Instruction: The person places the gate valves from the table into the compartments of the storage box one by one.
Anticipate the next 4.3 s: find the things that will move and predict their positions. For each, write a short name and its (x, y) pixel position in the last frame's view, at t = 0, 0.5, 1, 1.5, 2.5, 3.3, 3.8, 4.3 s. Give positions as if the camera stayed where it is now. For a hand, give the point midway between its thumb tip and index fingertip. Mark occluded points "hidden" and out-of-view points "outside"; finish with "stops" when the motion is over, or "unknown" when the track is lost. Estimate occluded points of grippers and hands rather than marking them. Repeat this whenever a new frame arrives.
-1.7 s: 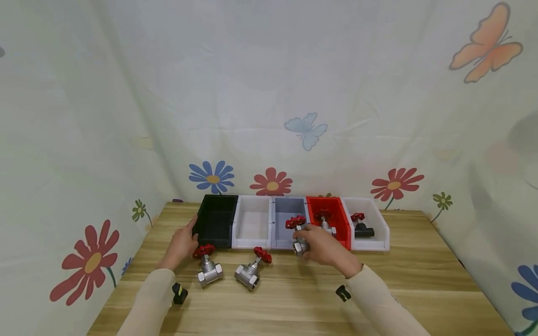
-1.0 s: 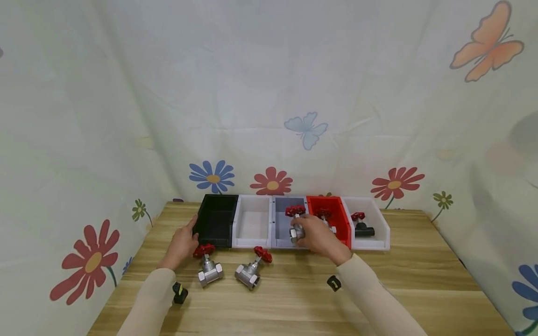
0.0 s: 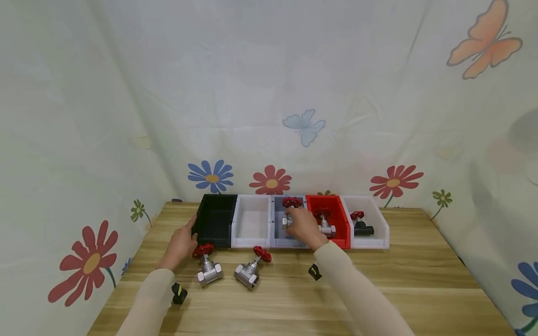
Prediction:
right hand: (280, 221) (279, 221) (278, 224) (278, 227) (278, 221) (287, 216) (305, 213) (323, 213)

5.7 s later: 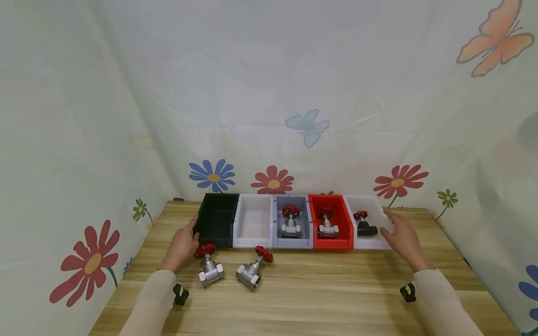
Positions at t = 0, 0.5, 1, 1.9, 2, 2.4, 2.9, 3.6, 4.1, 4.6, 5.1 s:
left hand: (195, 222) (195, 222) (195, 222) (196, 222) (194, 222) (191, 222) (203, 224) (219, 235) (235, 247) (246, 259) unknown

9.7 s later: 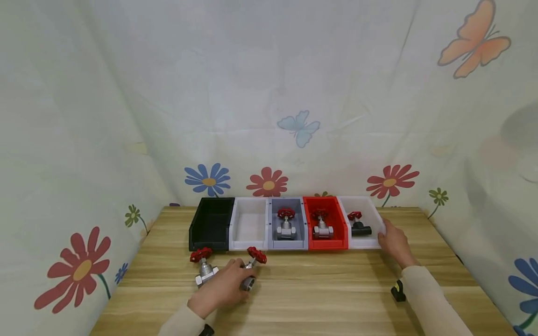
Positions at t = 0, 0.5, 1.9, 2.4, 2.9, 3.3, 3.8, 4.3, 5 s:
silver gate valve with red handwheel: (248, 268) (244, 251) (249, 226) (249, 220) (251, 219) stops
left hand: (250, 282) (247, 266) (254, 239) (255, 231) (257, 228) stops

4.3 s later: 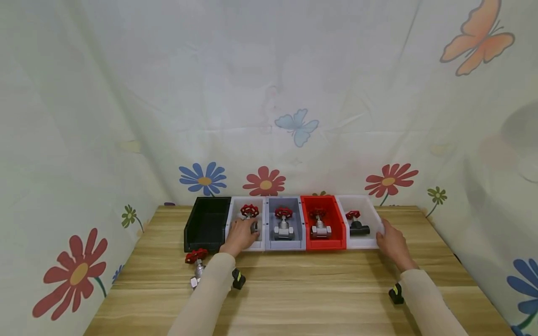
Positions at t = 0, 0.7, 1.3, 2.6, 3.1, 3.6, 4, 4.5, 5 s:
left hand: (253, 225) (254, 228) (254, 228) (253, 221) (253, 222) (244, 233) (235, 244) (223, 258) (215, 267)

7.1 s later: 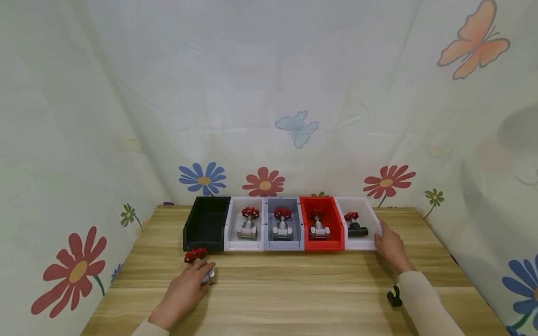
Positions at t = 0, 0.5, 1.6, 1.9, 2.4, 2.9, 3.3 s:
silver gate valve with red handwheel: (200, 270) (200, 270) (198, 271) (196, 269) (195, 263) (195, 254) (195, 245)
left hand: (209, 273) (208, 273) (205, 275) (202, 273) (201, 268) (199, 260) (200, 251)

